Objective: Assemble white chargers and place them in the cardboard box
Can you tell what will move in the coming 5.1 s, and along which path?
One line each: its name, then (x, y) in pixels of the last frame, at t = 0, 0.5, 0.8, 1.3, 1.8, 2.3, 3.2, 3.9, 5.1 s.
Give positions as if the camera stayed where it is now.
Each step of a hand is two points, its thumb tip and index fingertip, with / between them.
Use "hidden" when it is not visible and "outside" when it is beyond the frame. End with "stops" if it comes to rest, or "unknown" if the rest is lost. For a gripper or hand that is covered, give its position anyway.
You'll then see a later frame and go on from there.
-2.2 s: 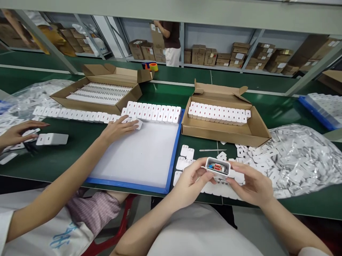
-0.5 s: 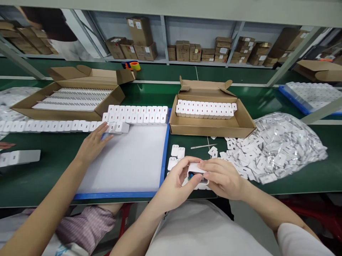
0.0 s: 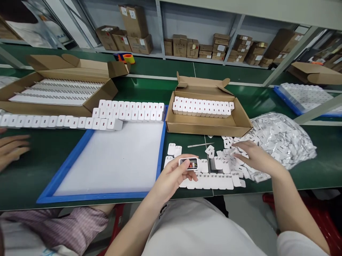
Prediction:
white charger body: (188, 164) (194, 168) (202, 171) (194, 176) (193, 176) (188, 175) (191, 174) (217, 136) hidden
white USB port cover: hidden (240, 150) (207, 162) (201, 172) (202, 172) (199, 172) (199, 178) (217, 141) hidden
left hand: (191, 160)/(197, 158) (188, 157)/(202, 162) (195, 158)/(209, 165) (195, 162)/(210, 168) (192, 165)/(203, 164) (188, 169)/(200, 162) (196, 179)/(200, 164) (197, 169)/(196, 150) (189, 180)/(190, 158)
right hand: (235, 154)/(232, 147) (238, 149)/(236, 148) (216, 166)/(205, 162) (208, 182)/(200, 178) (217, 172)/(210, 153) (202, 170)/(196, 162) (202, 179)/(200, 162) (219, 132)/(223, 121) unknown

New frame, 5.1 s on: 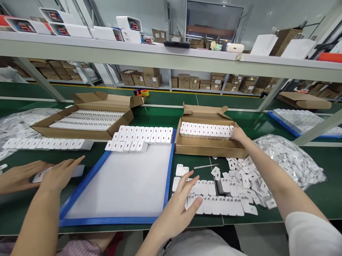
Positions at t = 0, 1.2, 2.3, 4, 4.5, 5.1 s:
white charger with cover: hidden hidden (217, 197) (181, 135) stops
left hand: (200, 198)/(200, 177) (194, 193)/(195, 176) (213, 210)/(219, 184) unknown

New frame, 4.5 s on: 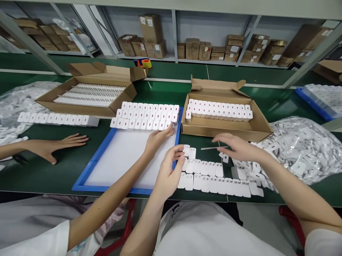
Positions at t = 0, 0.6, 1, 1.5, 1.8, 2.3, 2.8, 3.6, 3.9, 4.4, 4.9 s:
white charger body: (239, 173) (239, 173) (239, 173) (238, 174) (236, 168) (224, 178) (226, 178) (209, 171) (214, 169) (216, 176) (211, 178)
white USB port cover: hidden hidden hidden hidden hidden hidden hidden (253, 157) (258, 162) (223, 180) (211, 178)
left hand: (183, 156)/(184, 148) (181, 161)/(184, 155) (185, 159)/(184, 149) (188, 160)/(187, 151) (211, 172)/(217, 164) (220, 174)/(230, 168) (220, 176)/(226, 167) (209, 166)/(217, 164) (206, 161)/(217, 163) (207, 168)/(221, 168) (207, 170)/(218, 171)
right hand: (218, 149)/(212, 142) (220, 151)/(215, 146) (229, 159)/(228, 155) (236, 168)/(236, 164) (239, 172)/(233, 160) (231, 181)/(228, 170) (231, 185)/(225, 178) (247, 165)/(252, 158) (252, 164)/(257, 163) (236, 186)/(228, 180) (222, 189)/(213, 178)

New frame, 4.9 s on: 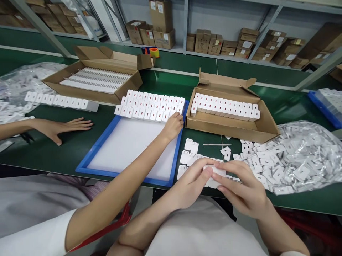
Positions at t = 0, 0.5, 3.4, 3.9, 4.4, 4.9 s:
white charger body: (214, 171) (211, 173) (200, 111) stops
white USB port cover: (215, 171) (211, 173) (200, 109) stops
white charger body: hidden hidden (211, 155) (215, 166) (220, 173) (219, 173)
right hand: (223, 184)/(216, 172) (217, 171)/(213, 160) (225, 158)/(222, 152) (240, 168)/(235, 158) (253, 163)/(257, 159) (258, 160)/(256, 150)

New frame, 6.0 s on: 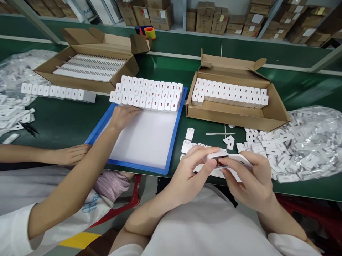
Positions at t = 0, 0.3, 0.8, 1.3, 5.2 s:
white USB port cover: (240, 159) (258, 154) (249, 157) (237, 160) (222, 164)
left hand: (214, 159)/(222, 151) (212, 158)/(221, 151) (214, 156)/(223, 153) (213, 154)/(225, 154) (221, 156)/(220, 148)
right hand: (226, 166)/(220, 159) (246, 166)/(235, 166) (236, 163)/(241, 147) (230, 166)/(226, 152) (232, 167)/(226, 149)

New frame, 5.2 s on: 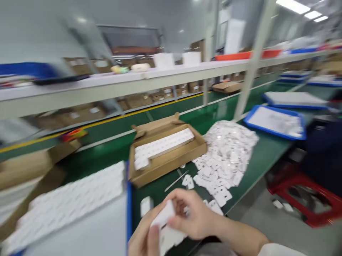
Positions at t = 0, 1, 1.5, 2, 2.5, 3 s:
white charger body: (164, 217) (185, 209) (195, 222) (201, 230) (196, 240) (170, 232)
white USB port cover: (165, 225) hidden hidden (203, 237) (198, 246) (172, 236)
right hand: (165, 226)/(165, 206) (182, 225)/(178, 205) (195, 255)/(187, 224) (207, 233)/(199, 220) (201, 231)/(192, 220) (174, 227)/(173, 219)

